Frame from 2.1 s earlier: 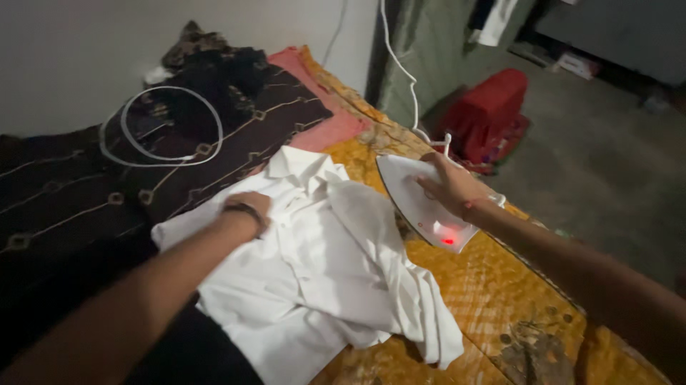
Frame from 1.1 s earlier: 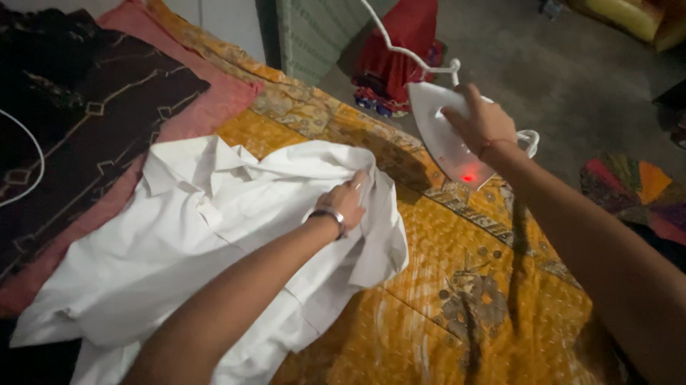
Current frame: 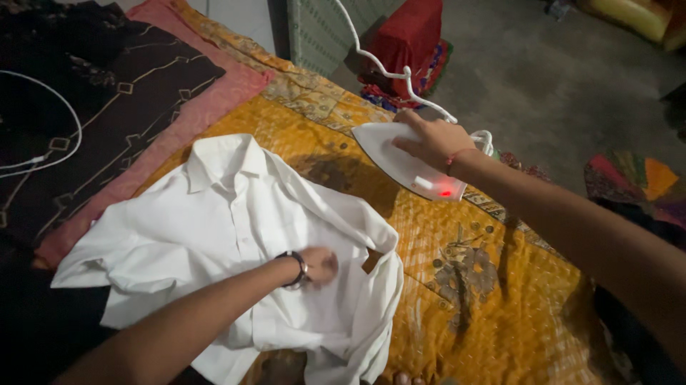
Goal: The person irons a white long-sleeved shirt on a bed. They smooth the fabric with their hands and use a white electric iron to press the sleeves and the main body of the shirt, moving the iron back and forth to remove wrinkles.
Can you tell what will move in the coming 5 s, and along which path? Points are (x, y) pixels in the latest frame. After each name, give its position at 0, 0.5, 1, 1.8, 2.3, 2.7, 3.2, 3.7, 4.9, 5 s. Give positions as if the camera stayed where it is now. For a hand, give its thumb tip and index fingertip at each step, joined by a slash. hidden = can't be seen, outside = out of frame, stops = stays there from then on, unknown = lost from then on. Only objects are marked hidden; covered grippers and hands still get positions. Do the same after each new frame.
white long-sleeved shirt: (241, 257) (239, 251) (247, 237) (245, 226) (280, 234) (259, 228) (250, 242) (247, 241) (250, 205) (247, 207)
white electric iron: (413, 160) (439, 142) (453, 128) (460, 80) (428, 104) (420, 115) (379, 137) (371, 133) (485, 88) (486, 88)
left hand: (330, 274)/(332, 275) (374, 206)/(372, 196) (388, 220)/(362, 214) (409, 182)/(419, 179) (318, 149)/(315, 150) (288, 143)/(277, 123) (225, 181)/(224, 170) (159, 167)/(162, 159) (438, 173)/(432, 140) (416, 185)/(416, 161)
right hand: (394, 145)/(400, 122) (425, 124)/(433, 100) (438, 113)/(449, 93) (447, 70)/(452, 40) (417, 95)/(422, 69) (405, 105)/(409, 81) (364, 134)/(365, 109) (354, 128)/(357, 102) (469, 82)/(479, 58) (469, 83)/(477, 59)

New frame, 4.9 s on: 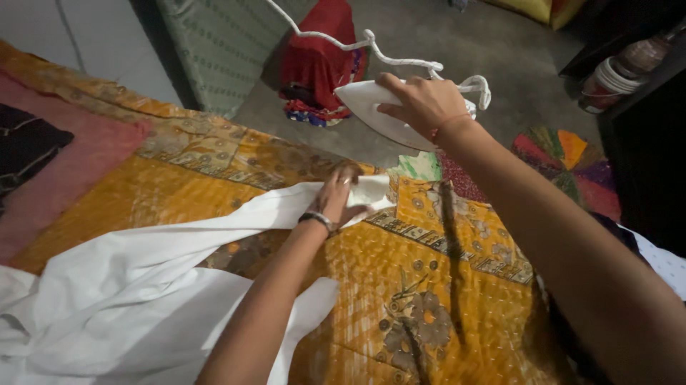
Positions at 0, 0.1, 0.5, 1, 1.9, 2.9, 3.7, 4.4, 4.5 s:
white long-sleeved shirt: (139, 305) (141, 303) (146, 297) (132, 294) (139, 299) (150, 303) (129, 354) (108, 340) (96, 339)
white electric iron: (397, 113) (398, 113) (400, 113) (397, 114) (384, 132) (263, 197) (271, 218) (195, 237) (175, 241)
left hand: (369, 207)/(356, 171) (350, 223)/(345, 195) (372, 200)/(364, 205) (335, 184)/(332, 165) (369, 222)/(378, 208) (115, 194)/(111, 184) (169, 317)/(171, 313) (37, 275)/(32, 255) (19, 275)/(24, 248)
right hand: (378, 109)/(383, 80) (378, 110)/(382, 82) (383, 108)/(387, 80) (379, 108)/(383, 80) (367, 129)/(368, 101) (254, 209)/(241, 185) (266, 231)/(250, 208) (190, 250)/(178, 228) (168, 253)/(157, 231)

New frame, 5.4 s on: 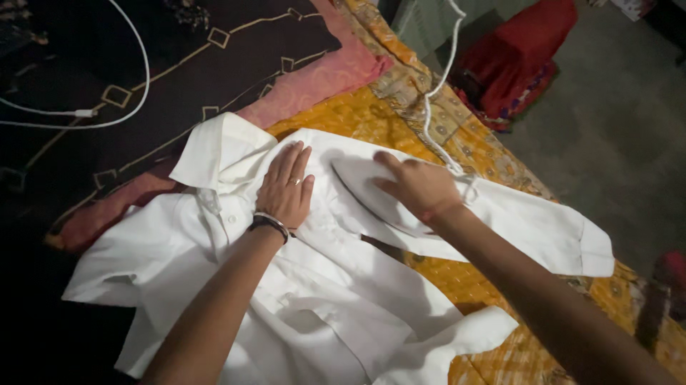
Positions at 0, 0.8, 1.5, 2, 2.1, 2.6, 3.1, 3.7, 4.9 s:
white electric iron: (391, 195) (424, 225) (386, 210) (400, 210) (392, 198) (453, 231) (433, 191) (508, 239) (542, 222)
left hand: (312, 179)/(308, 149) (314, 180)/(306, 153) (307, 175)/(302, 145) (332, 197)/(340, 173) (330, 197)/(337, 174) (328, 195)/(337, 174) (330, 192)/(339, 171) (393, 198)/(394, 173) (416, 214)/(414, 188)
right hand: (374, 185)/(380, 160) (408, 201)/(420, 180) (368, 193)/(376, 171) (380, 187)/(394, 170) (374, 170)/(390, 154) (439, 201)/(454, 186) (420, 157)/(437, 141) (497, 211)/(515, 195) (538, 188)/(557, 176)

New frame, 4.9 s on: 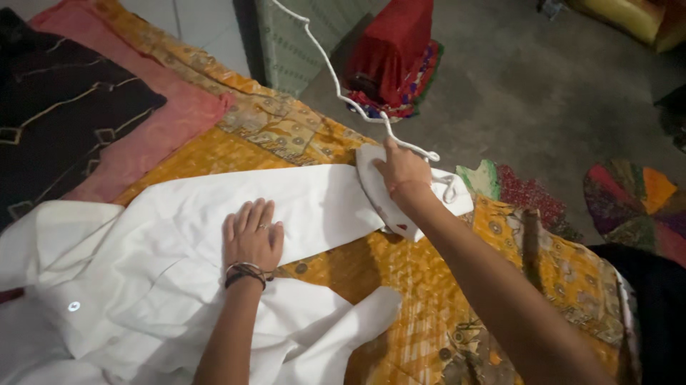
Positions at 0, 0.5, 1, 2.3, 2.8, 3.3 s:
white electric iron: (391, 190) (460, 215) (447, 182) (352, 217) (423, 204) (305, 187)
left hand: (278, 226)/(270, 203) (280, 227)/(273, 204) (278, 221)/(268, 196) (261, 214)/(255, 194) (264, 218)/(259, 198) (261, 214)/(251, 192)
right hand: (373, 163)/(387, 147) (435, 191)/(449, 174) (435, 178)/(447, 151) (336, 215)/(354, 207) (411, 198)/(425, 192) (284, 178)/(310, 174)

